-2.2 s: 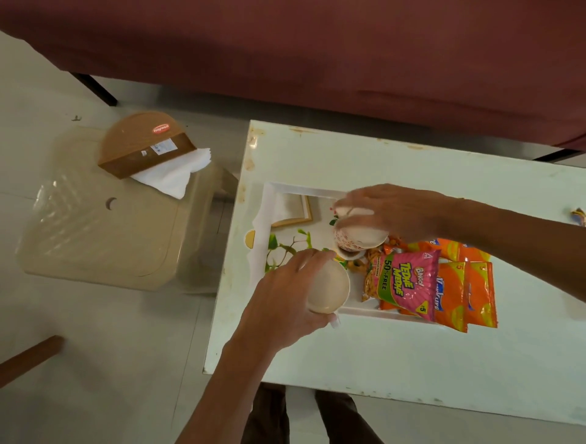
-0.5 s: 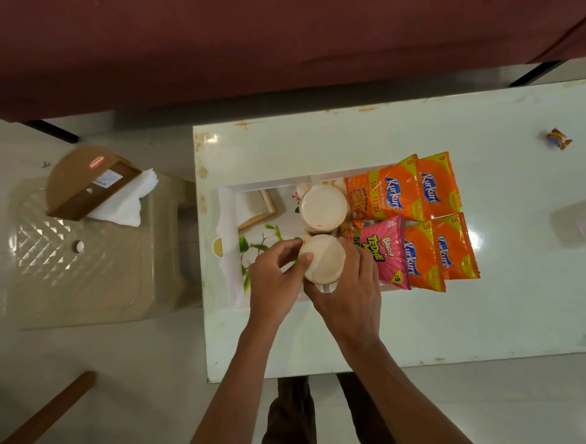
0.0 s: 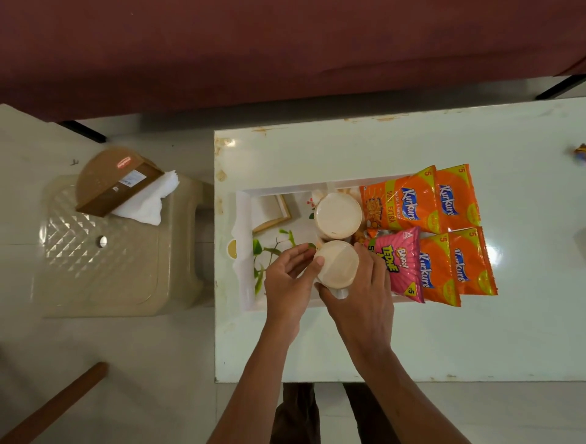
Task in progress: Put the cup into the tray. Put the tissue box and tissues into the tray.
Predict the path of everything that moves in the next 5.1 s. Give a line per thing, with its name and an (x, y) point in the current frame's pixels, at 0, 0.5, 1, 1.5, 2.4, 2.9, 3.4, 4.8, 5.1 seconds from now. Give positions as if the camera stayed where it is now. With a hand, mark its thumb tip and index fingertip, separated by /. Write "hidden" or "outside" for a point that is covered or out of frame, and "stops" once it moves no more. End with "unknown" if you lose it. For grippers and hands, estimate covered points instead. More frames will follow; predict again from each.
brown tissue holder: (116, 181) (116, 181) (116, 181) (116, 178) (105, 170) (232, 235) (265, 249) (273, 247) (273, 247)
left hand: (322, 258)/(310, 244) (281, 271)/(278, 261) (87, 300)/(95, 287) (30, 189)/(46, 186) (11, 197)/(27, 185) (136, 233)/(194, 207) (214, 222)/(250, 220) (63, 182)/(76, 179) (62, 183)/(80, 181)
right hand: (317, 284)/(357, 248) (320, 295)/(341, 252) (182, 249)/(180, 231) (104, 157)/(124, 138) (97, 180)/(99, 172) (219, 270)/(238, 212) (246, 277)/(257, 232) (142, 185)/(174, 182) (155, 192)/(176, 185)

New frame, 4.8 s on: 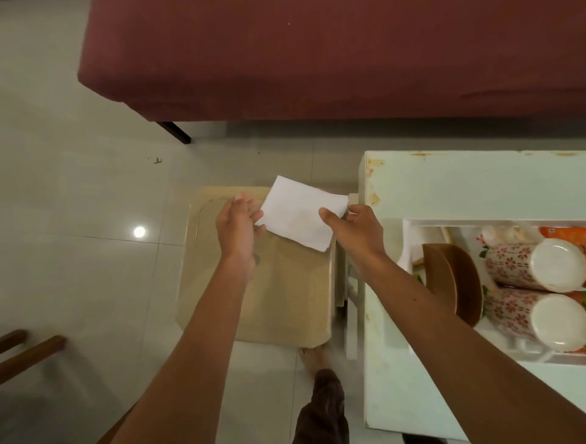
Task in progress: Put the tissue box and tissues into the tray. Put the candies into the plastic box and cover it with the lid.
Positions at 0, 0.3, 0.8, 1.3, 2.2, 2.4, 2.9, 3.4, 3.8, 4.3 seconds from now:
white tissues: (302, 212) (302, 213) (327, 219) (416, 259) (494, 284) (482, 281) (459, 277) (455, 280) stops
left hand: (244, 198)/(253, 195) (237, 198)/(248, 196) (291, 218)/(271, 192) (393, 259)/(382, 246) (456, 260)/(468, 264) (432, 265)/(452, 267) (416, 278)/(428, 279) (405, 288)/(400, 276) (400, 290)/(390, 277) (405, 277)/(401, 270)
right hand: (323, 207)/(343, 205) (320, 214)/(336, 207) (351, 204)/(361, 188) (442, 264)/(459, 239) (508, 307)/(521, 276) (500, 302)/(505, 280) (465, 295)/(479, 284) outside outside outside

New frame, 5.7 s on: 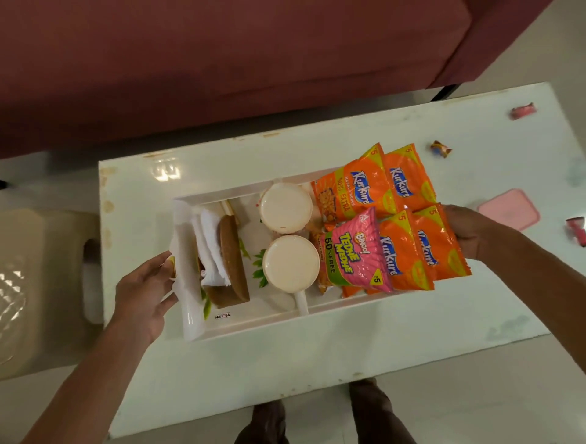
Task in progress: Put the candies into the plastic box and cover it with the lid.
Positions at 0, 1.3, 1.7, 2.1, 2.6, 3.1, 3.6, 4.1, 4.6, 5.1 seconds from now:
white floral mug: (287, 208) (359, 204) stops
white floral mug: (291, 263) (369, 250) stops
brown tissue holder: (228, 261) (308, 248) stops
white tissues: (210, 247) (298, 237) stops
white serving tray: (307, 245) (375, 233) (371, 234) (366, 239) stops
clear plastic box: (502, 217) (502, 217) (502, 217) (502, 217) (489, 220) outside outside outside (569, 194) (568, 228)
pink plastic lid: (509, 211) (509, 211) (509, 211) (509, 211) (491, 215) outside outside outside outside (544, 170)
left hand: (174, 261)/(173, 250) (256, 252)/(253, 242) (257, 251)/(253, 242) (263, 294)/(260, 282) (512, 333)/(519, 326) outside outside outside outside/(577, 159) outside/(564, 178)
right hand: (412, 205)/(399, 221) (473, 192)/(470, 207) (466, 200)/(464, 214) (564, 209)/(552, 188) (532, 227)/(507, 187) outside outside outside outside (578, 169)/(566, 180)

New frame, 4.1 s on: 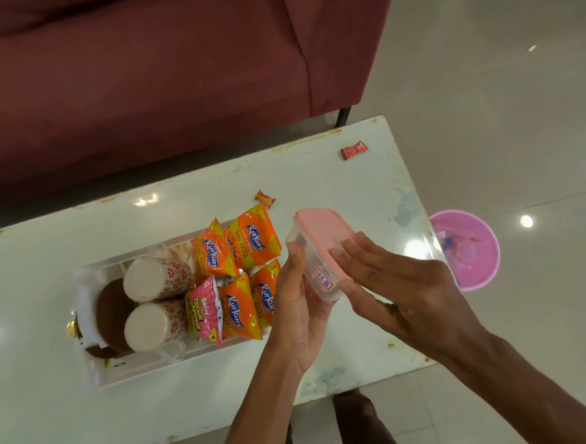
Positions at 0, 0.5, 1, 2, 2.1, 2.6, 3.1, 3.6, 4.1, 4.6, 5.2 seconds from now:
clear plastic box: (320, 260) (298, 269) (275, 310) (286, 324) (280, 328) (287, 308) (302, 286) (284, 295) (254, 339) (230, 344) (237, 304)
pink plastic lid: (330, 242) (386, 197) (364, 213) stops
red wrapped candy: (398, 272) (398, 272) (398, 272) (271, 314) (272, 313) (281, 287) (288, 266) (273, 278) (245, 317) (218, 324) (223, 284)
red wrapped candy: (353, 150) (353, 150) (353, 150) (353, 150) (353, 150) (353, 150) (351, 152) (294, 234) (243, 354) (221, 350) (228, 304)
left hand: (312, 245)/(323, 228) (258, 243)/(300, 233) (231, 280)/(276, 258) (247, 287)/(285, 279) (242, 292)/(282, 283) (251, 271)/(290, 271) (259, 260)/(297, 252) (242, 266)/(281, 261) (209, 310)/(254, 296) (181, 320)/(224, 298) (184, 283)/(230, 265)
right hand: (347, 280)/(342, 249) (427, 195)/(405, 201) (393, 211)/(390, 222) (284, 319)/(277, 308) (290, 328)/(281, 313) (342, 215)/(345, 204) (361, 159)/(350, 143) (294, 243)/(290, 226) (256, 366)/(247, 348) (282, 202)/(286, 199) (258, 202)/(259, 188)

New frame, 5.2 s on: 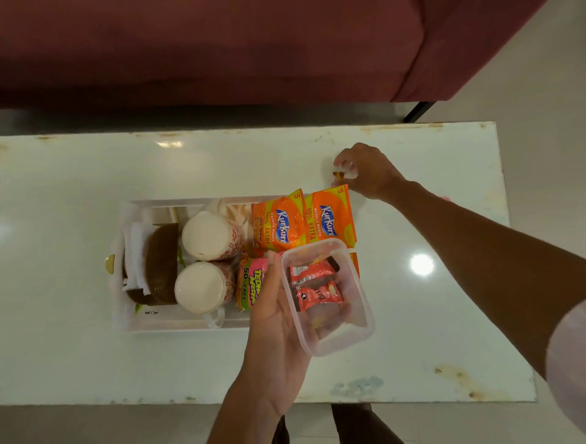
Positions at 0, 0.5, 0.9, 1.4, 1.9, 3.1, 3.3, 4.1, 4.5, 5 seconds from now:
clear plastic box: (327, 297) (316, 277) (305, 294) (325, 329) (377, 326) (359, 322) (337, 322) (323, 362) (329, 337) (324, 353)
pink plastic lid: (446, 229) (446, 229) (446, 229) (446, 229) (435, 217) (368, 317) (341, 315) (328, 371) (334, 327) (329, 343)
red wrapped candy: (314, 270) (302, 255) (291, 271) (312, 303) (361, 299) hidden hidden hidden hidden hidden
red wrapped candy: (319, 295) (306, 279) (293, 299) (316, 331) (372, 326) hidden hidden hidden hidden hidden
orange-gold wrapped candy: (340, 174) (409, 189) (306, 323) (330, 350) (382, 346) hidden hidden hidden hidden hidden
left hand: (278, 259)/(320, 249) (266, 245)/(305, 235) (256, 265)/(295, 250) (277, 289)/(313, 268) (334, 292)/(355, 274) (306, 286)/(337, 265) (286, 291)/(321, 273) (288, 342)/(293, 317) (310, 365)/(298, 311) (298, 355)/(298, 297)
right hand: (333, 182)/(337, 167) (402, 180)/(409, 169) (294, 340)/(310, 319) (458, 251)/(475, 228) (417, 235)/(447, 197) (353, 379)/(415, 312) (342, 376)/(386, 295) (361, 333)/(347, 303) (382, 288)/(352, 280) (346, 326)/(346, 348)

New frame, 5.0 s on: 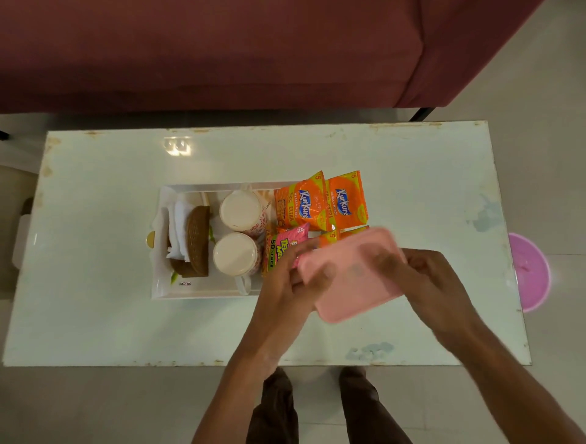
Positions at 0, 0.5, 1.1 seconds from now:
clear plastic box: (353, 276) (407, 280) (414, 235)
pink plastic lid: (354, 275) (409, 278) (417, 229)
left hand: (336, 269)/(329, 242) (398, 262)/(391, 267) (418, 235)/(396, 218)
right hand: (371, 249)/(368, 279) (427, 254)/(412, 269) (435, 234)/(420, 226)

